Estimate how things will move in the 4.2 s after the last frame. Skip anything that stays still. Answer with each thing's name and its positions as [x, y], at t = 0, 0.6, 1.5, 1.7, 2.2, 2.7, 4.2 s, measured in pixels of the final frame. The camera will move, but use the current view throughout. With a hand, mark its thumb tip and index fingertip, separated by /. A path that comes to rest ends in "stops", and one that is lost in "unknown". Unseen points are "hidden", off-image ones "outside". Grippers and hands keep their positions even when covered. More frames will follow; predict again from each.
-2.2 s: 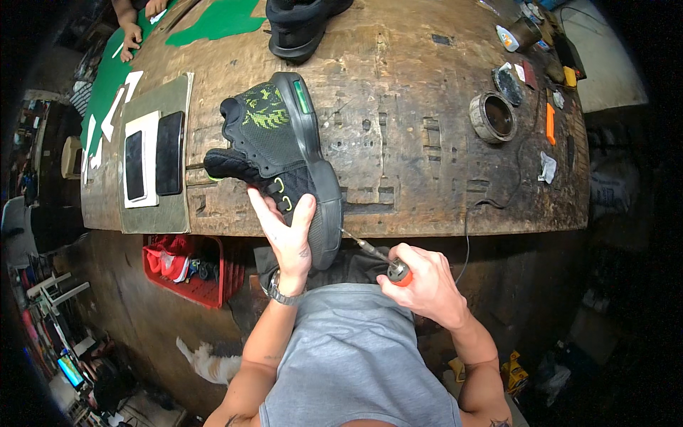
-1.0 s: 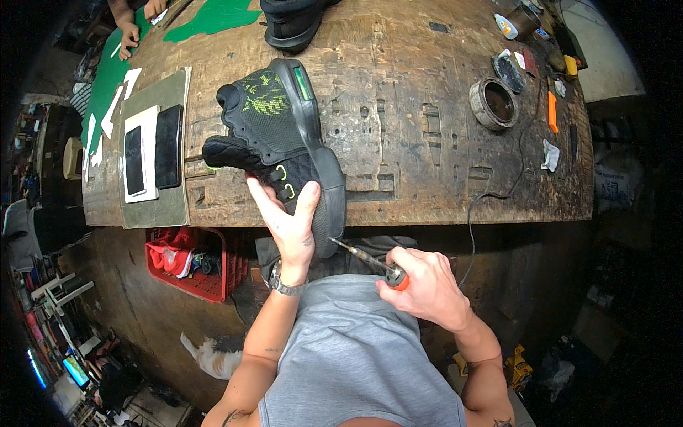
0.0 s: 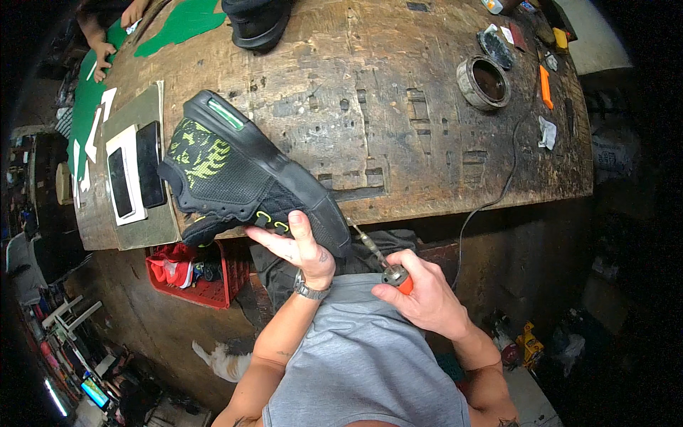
orange rotary tool: [396, 276] [387, 282] [388, 279] [383, 280] [390, 300] stops
right hand: [372, 292]/[389, 261] [363, 296]/[381, 269] [363, 291]/[372, 250] [361, 288]/[361, 232] [374, 296]/[349, 240] stops

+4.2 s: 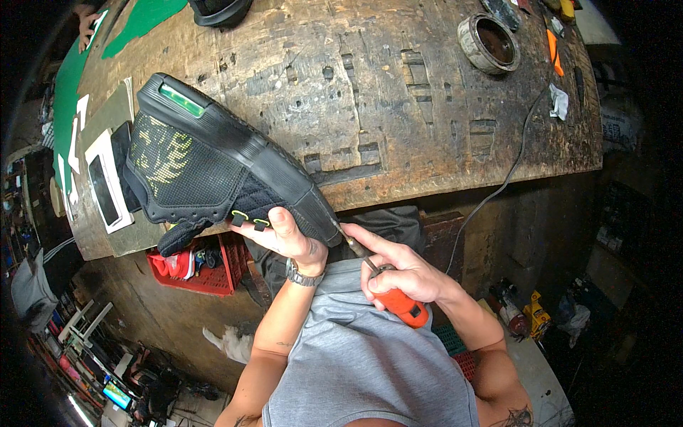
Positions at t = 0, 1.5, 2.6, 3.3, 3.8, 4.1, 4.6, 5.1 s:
black sneaker with neon green pattern: [211, 174] [212, 172] [211, 172] [212, 169] [219, 160] [228, 152] [245, 128] [247, 117]
orange rotary tool: [392, 294] [386, 293] [386, 293] [387, 295] [388, 292] [389, 283] [403, 267] [434, 158]
left hand: [265, 208]/[229, 199] [260, 206]/[228, 195] [256, 205]/[230, 191] [265, 205]/[232, 194] [258, 198]/[230, 191] [275, 186]/[228, 189] [318, 164]/[251, 168] [304, 149]/[252, 151]
right hand: [373, 288]/[343, 226] [367, 288]/[340, 222] [366, 287]/[338, 222] [364, 288]/[337, 223] [366, 277]/[338, 217] [363, 262]/[342, 210] [373, 238]/[356, 184] [443, 185]/[409, 94]

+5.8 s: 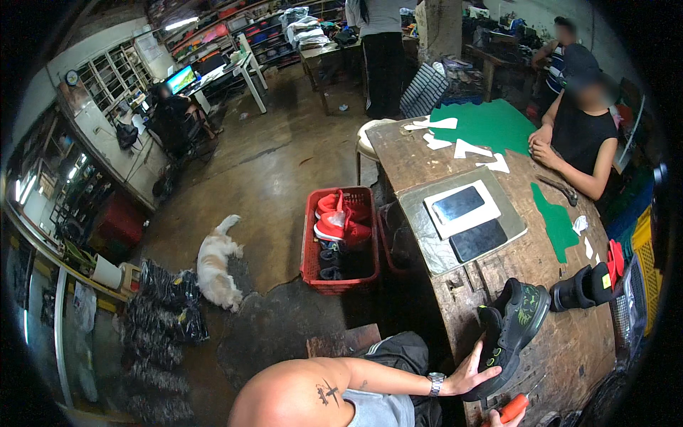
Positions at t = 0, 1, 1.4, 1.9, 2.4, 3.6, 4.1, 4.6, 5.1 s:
orange rotary tool: [514, 407] [523, 400] [521, 398] [521, 400] [521, 400] [521, 400] [521, 400] [522, 398] outside
right hand: [489, 413]/[527, 400] [510, 404]/[530, 403] [499, 406]/[519, 405] [474, 395]/[485, 391] [471, 397]/[480, 394] [473, 399]/[477, 398] [473, 399]/[476, 398] [498, 403]/[535, 401] outside/[536, 422]

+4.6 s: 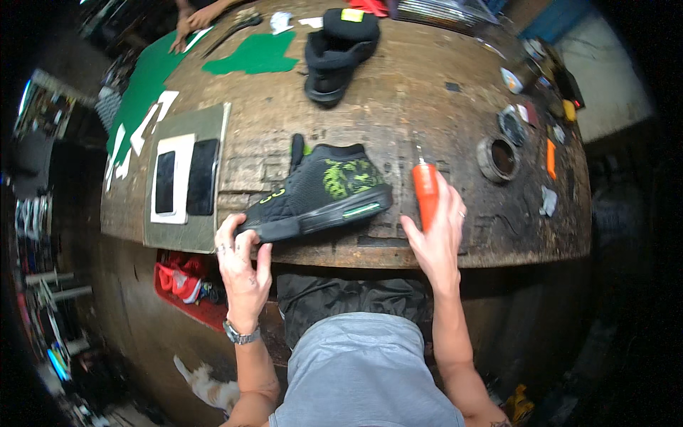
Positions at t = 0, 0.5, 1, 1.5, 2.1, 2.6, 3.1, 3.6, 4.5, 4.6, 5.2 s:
black sneaker with neon green pattern: [320, 196] [324, 192] [341, 186] [335, 181] [342, 197] [338, 192] [331, 177] stops
orange rotary tool: [426, 190] [468, 221] [402, 285] [381, 268] [384, 272] [385, 273] [378, 267] [373, 267] [376, 265] [377, 265] [379, 257]
left hand: [262, 247]/[254, 242] [285, 243]/[272, 182] [324, 245]/[285, 210] [323, 244]/[281, 212] [319, 256]/[281, 230] [321, 252]/[280, 227] [326, 240]/[280, 206] stops
right hand: [413, 219]/[441, 177] [467, 246]/[473, 188] [387, 303]/[393, 270] [369, 272]/[382, 250] [376, 280]/[380, 261] [375, 281]/[382, 261] [362, 272]/[377, 251] [358, 271]/[376, 251] [360, 275]/[374, 253] [360, 273]/[375, 251] [360, 264]/[378, 242]

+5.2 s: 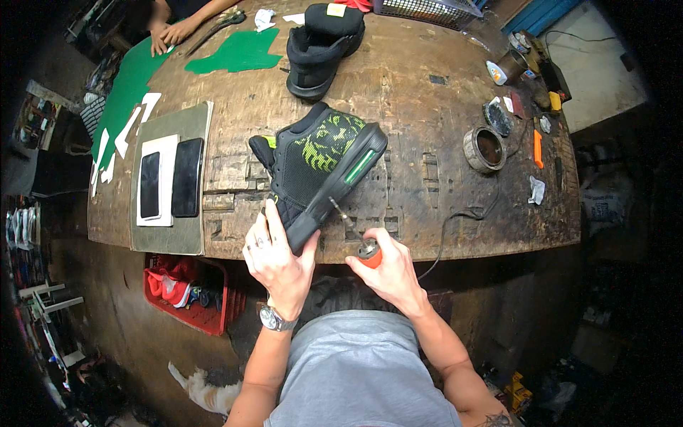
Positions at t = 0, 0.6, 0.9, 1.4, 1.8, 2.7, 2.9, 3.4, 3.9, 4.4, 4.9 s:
black sneaker with neon green pattern: [316, 171] [312, 202] [293, 222] [283, 237] [284, 243] [288, 243] [290, 245] [302, 243] [316, 245] [313, 239] [312, 227]
orange rotary tool: [368, 252] [412, 222] [406, 238] [391, 269] [390, 274] [392, 304] [392, 312] [409, 318] [430, 319] [436, 315] [454, 310]
left hand: [313, 233]/[267, 199] [304, 263]/[258, 244] [302, 280]/[223, 263] [304, 296]/[201, 264] [305, 299]/[201, 264] [342, 296]/[253, 263] [341, 298]/[255, 268] [341, 298]/[274, 264] [350, 301]/[308, 265] [358, 299]/[330, 252] [388, 276]/[384, 219]
right hand: [349, 260]/[367, 237] [387, 222]/[406, 189] [353, 271]/[393, 208] [327, 308]/[375, 231] [327, 315]/[380, 242] [336, 339]/[369, 280] [336, 347]/[369, 286] [372, 357]/[395, 299] [393, 352]/[424, 302] [402, 346]/[432, 298] [424, 342]/[444, 296]

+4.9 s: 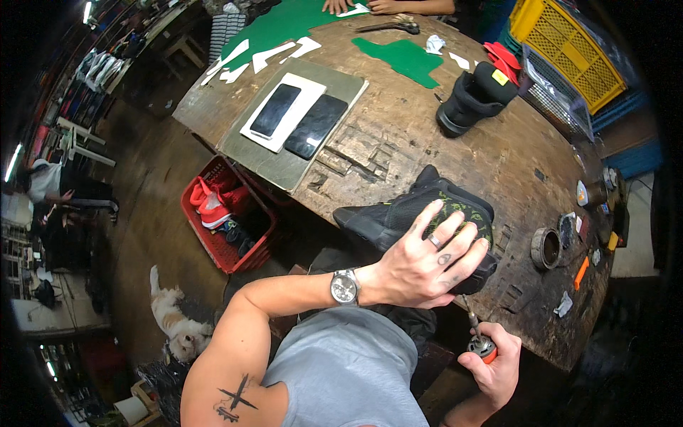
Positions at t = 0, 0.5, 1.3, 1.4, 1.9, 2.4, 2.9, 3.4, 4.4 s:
black sneaker with neon green pattern: [422, 224] [405, 250] [391, 264] [390, 261] [373, 251] [358, 253] [360, 251] [369, 249] [376, 250]
orange rotary tool: [481, 347] [469, 337] [429, 309] [430, 301] [436, 298] [426, 323] [421, 325] [427, 327] [398, 331]
left hand: [448, 295]/[482, 245] [387, 266]/[400, 170] [380, 251]/[361, 189] [380, 245]/[363, 189] [356, 213]/[366, 184] [327, 207]/[355, 194] [333, 209]/[354, 188] [345, 210]/[356, 184] [350, 214]/[361, 183]
right hand: [449, 360]/[476, 335] [438, 350]/[460, 321] [400, 314]/[426, 293] [403, 304]/[428, 286] [410, 302]/[429, 285] [401, 334]/[416, 311] [396, 336]/[411, 314] [401, 338]/[418, 314] [373, 343]/[402, 327]

